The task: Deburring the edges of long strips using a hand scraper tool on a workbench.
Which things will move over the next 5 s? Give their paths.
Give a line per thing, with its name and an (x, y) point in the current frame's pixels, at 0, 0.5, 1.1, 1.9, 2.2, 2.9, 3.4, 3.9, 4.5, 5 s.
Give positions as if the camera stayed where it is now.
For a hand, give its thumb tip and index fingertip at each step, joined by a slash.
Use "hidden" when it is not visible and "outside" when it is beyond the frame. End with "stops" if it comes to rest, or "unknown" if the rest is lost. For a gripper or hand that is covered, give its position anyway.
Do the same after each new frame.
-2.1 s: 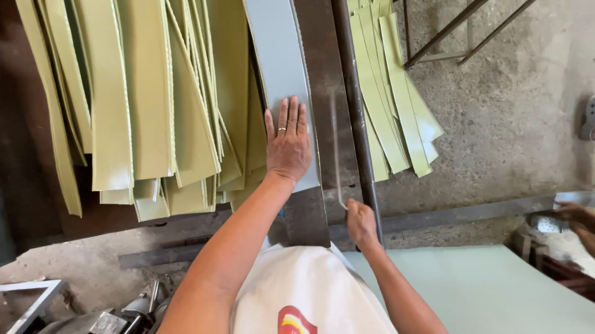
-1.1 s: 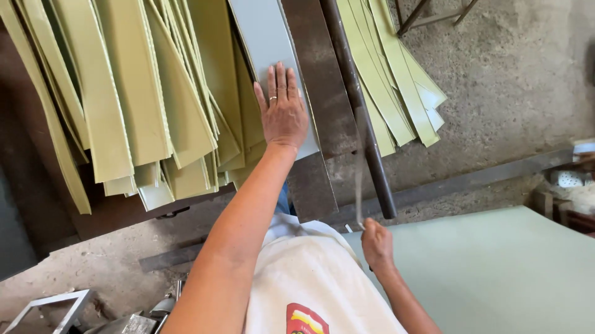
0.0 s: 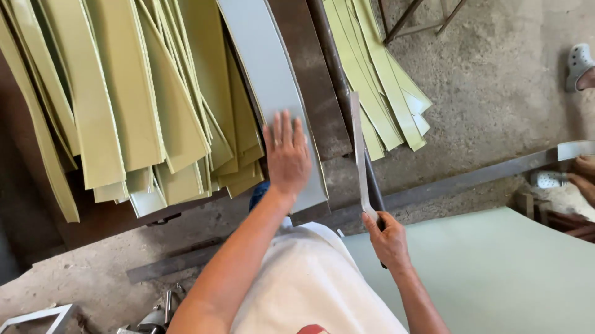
long curved grey metal strip: (267, 60) (265, 63) (268, 62) (264, 56) (277, 47) (284, 127) (293, 144) (300, 150) (305, 142) (304, 146)
flat steel scraper tool with black handle: (362, 172) (332, 183) (351, 147) (371, 99) (339, 120) (386, 256) (377, 264) (339, 225) (341, 208) (381, 211)
left hand: (305, 141)/(296, 118) (295, 106)/(287, 82) (299, 110)/(291, 86) (288, 82)/(279, 57) (293, 85)/(286, 62) (295, 164)/(282, 130) (315, 161)/(311, 131) (313, 160)/(310, 132) (325, 200)/(309, 130) (327, 201)/(310, 131)
right hand: (365, 215)/(368, 219) (358, 211)/(358, 228) (355, 177)/(352, 195) (362, 135)/(359, 159) (335, 154)/(348, 173) (342, 290)/(346, 307) (344, 297)/(347, 313) (350, 271)/(360, 289) (367, 244)/(363, 255) (383, 232)/(376, 251)

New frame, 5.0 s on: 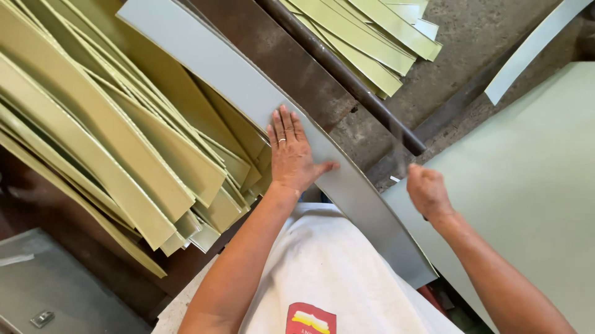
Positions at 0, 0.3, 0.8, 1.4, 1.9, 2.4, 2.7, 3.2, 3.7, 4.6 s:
long curved grey metal strip: (290, 130) (289, 130) (296, 136) (290, 132) (296, 138) (295, 136) (299, 141) (336, 187) (334, 200) (328, 193)
flat steel scraper tool with black handle: (401, 148) (405, 108) (360, 137) (384, 116) (323, 120) (316, 111) (312, 103) (397, 160) (421, 151) (343, 125)
left hand: (337, 168)/(287, 113) (335, 168)/(286, 112) (329, 172)/(285, 115) (308, 136)/(255, 74) (307, 136)/(254, 73) (285, 114)/(224, 51) (285, 114)/(226, 52) (308, 153)/(255, 92) (293, 132)/(237, 68) (293, 131)/(235, 69)
right hand: (412, 167)/(414, 188) (404, 158)/(407, 166) (393, 162)/(396, 176) (396, 127)/(397, 151) (363, 139)/(373, 153) (356, 135)/(364, 146) (349, 126)/(361, 142) (376, 209)/(397, 228) (412, 192)/(412, 212) (365, 126)/(372, 152)

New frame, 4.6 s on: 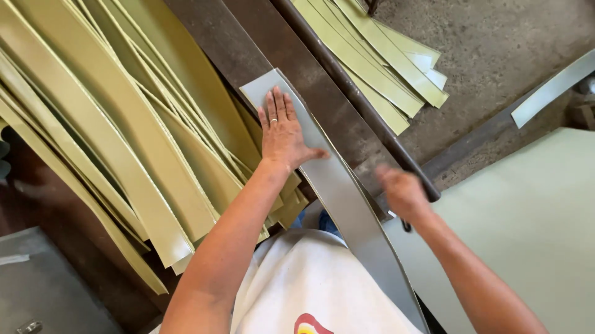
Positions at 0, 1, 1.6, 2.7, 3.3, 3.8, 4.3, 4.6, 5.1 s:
long curved grey metal strip: (358, 223) (356, 223) (358, 228) (359, 189) (241, 76) (249, 78) (251, 70) (250, 64) (242, 54)
flat steel scraper tool with black handle: (372, 158) (329, 129) (355, 137) (423, 161) (369, 187) (365, 171) (378, 104) (348, 112) (316, 88)
left hand: (329, 159)/(282, 94) (328, 163)/(284, 97) (329, 163)/(285, 97) (364, 247)/(337, 235) (302, 170)/(291, 176) (306, 142)/(291, 155) (307, 137)/(292, 155) (305, 138)/(294, 153) (305, 148)/(295, 156)
right hand: (395, 162)/(397, 186) (361, 135)/(363, 155) (370, 154)/(380, 176) (393, 206)/(405, 216) (395, 246)/(398, 240) (391, 235)/(395, 235) (390, 191)/(391, 206) (374, 181)/(378, 196) (351, 147)/(360, 158)

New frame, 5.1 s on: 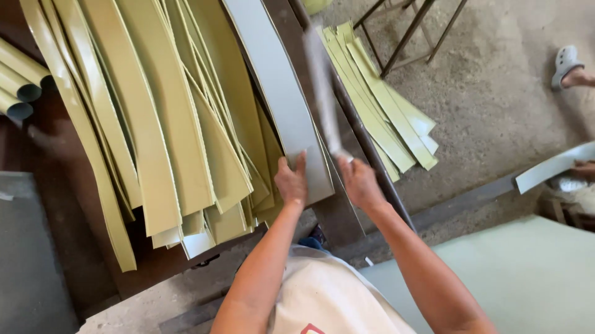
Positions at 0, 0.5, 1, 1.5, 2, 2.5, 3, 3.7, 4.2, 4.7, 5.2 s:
long curved grey metal strip: (272, 65) (268, 63) (263, 67) (263, 67) (262, 70) (266, 78) (272, 89) (272, 94) (274, 91) (270, 87) (269, 84)
flat steel scraper tool with black handle: (325, 107) (325, 83) (309, 93) (332, 79) (316, 144) (336, 138) (367, 166) (358, 196) (344, 193) (330, 154) (344, 141)
left hand: (304, 153)/(294, 161) (296, 160)/(296, 173) (295, 160)/(294, 170) (296, 158)/(294, 170) (296, 158)/(293, 170) (294, 159)/(290, 170) (305, 161)/(292, 168) (304, 162)/(291, 169) (306, 161)/(287, 162) (311, 175)/(285, 129) (310, 173)/(283, 128)
right hand: (344, 162)/(350, 175) (343, 139)/(349, 159) (330, 127)/(341, 140) (337, 145)/(347, 161) (338, 184)/(348, 195) (339, 202)/(351, 215) (360, 237)/(370, 251) (353, 256)/(365, 269) (350, 241)/(361, 255) (341, 192)/(355, 204) (339, 205)/(353, 217)

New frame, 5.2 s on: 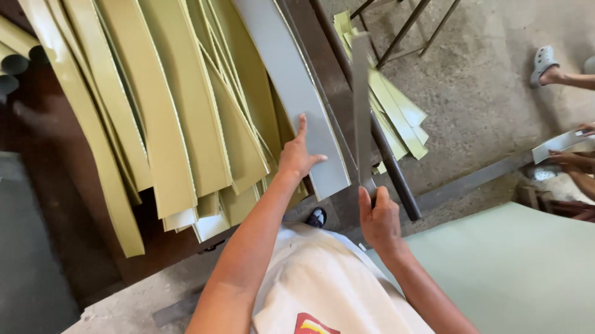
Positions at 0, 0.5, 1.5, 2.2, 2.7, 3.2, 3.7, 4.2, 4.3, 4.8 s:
long curved grey metal strip: (286, 65) (294, 89) (288, 85) (289, 80) (292, 82) (287, 86) (317, 105) (318, 134) (319, 134) (346, 224)
flat steel scraper tool with black handle: (363, 125) (355, 142) (352, 99) (334, 123) (312, 77) (329, 61) (380, 178) (405, 181) (408, 177) (416, 277)
left hand: (325, 159)/(299, 112) (325, 161)/(293, 109) (321, 153)/(295, 88) (314, 137)/(292, 73) (306, 128)/(278, 63) (307, 125)/(278, 60) (328, 149)/(305, 83) (341, 175)/(307, 114) (341, 173)/(303, 116) (334, 178)/(311, 111)
right hand: (358, 190)/(370, 201) (360, 192)/(366, 200) (356, 161)/(370, 176) (346, 170)/(359, 181) (326, 113)/(341, 124) (335, 114)/(350, 129) (364, 222)/(383, 229) (375, 226)/(386, 241) (380, 224)/(392, 238) (385, 316)/(389, 328)

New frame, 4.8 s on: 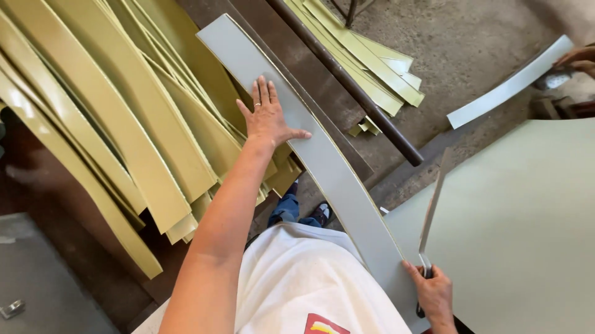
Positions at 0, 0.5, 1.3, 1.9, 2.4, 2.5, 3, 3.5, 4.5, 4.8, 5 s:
long curved grey metal strip: (339, 186) (336, 175) (324, 164) (328, 164) (328, 165) (325, 164) (331, 169) (326, 153) (335, 166) (338, 167) (346, 180)
flat steel scraper tool with black handle: (430, 218) (354, 111) (331, 98) (330, 126) (305, 85) (305, 83) (295, 80) (274, 29) (328, 90) (342, 131) (356, 156)
left hand: (310, 142)/(267, 81) (311, 142)/(267, 78) (308, 140)/(264, 77) (304, 134)/(265, 78) (292, 116)/(245, 56) (292, 115)/(245, 56) (287, 107)/(248, 53) (289, 108)/(243, 53) (286, 112)/(245, 48) (285, 116)/(243, 52) (287, 120)/(241, 59)
right hand: (407, 265)/(415, 275) (368, 186)/(384, 195) (351, 160)/(369, 171) (352, 170)/(371, 177) (325, 127)/(340, 134) (328, 123)/(343, 129) (319, 115)/(339, 120) (304, 81)/(323, 93) (349, 143)/(369, 155) (360, 179)/(376, 186) (372, 199)/(390, 202)

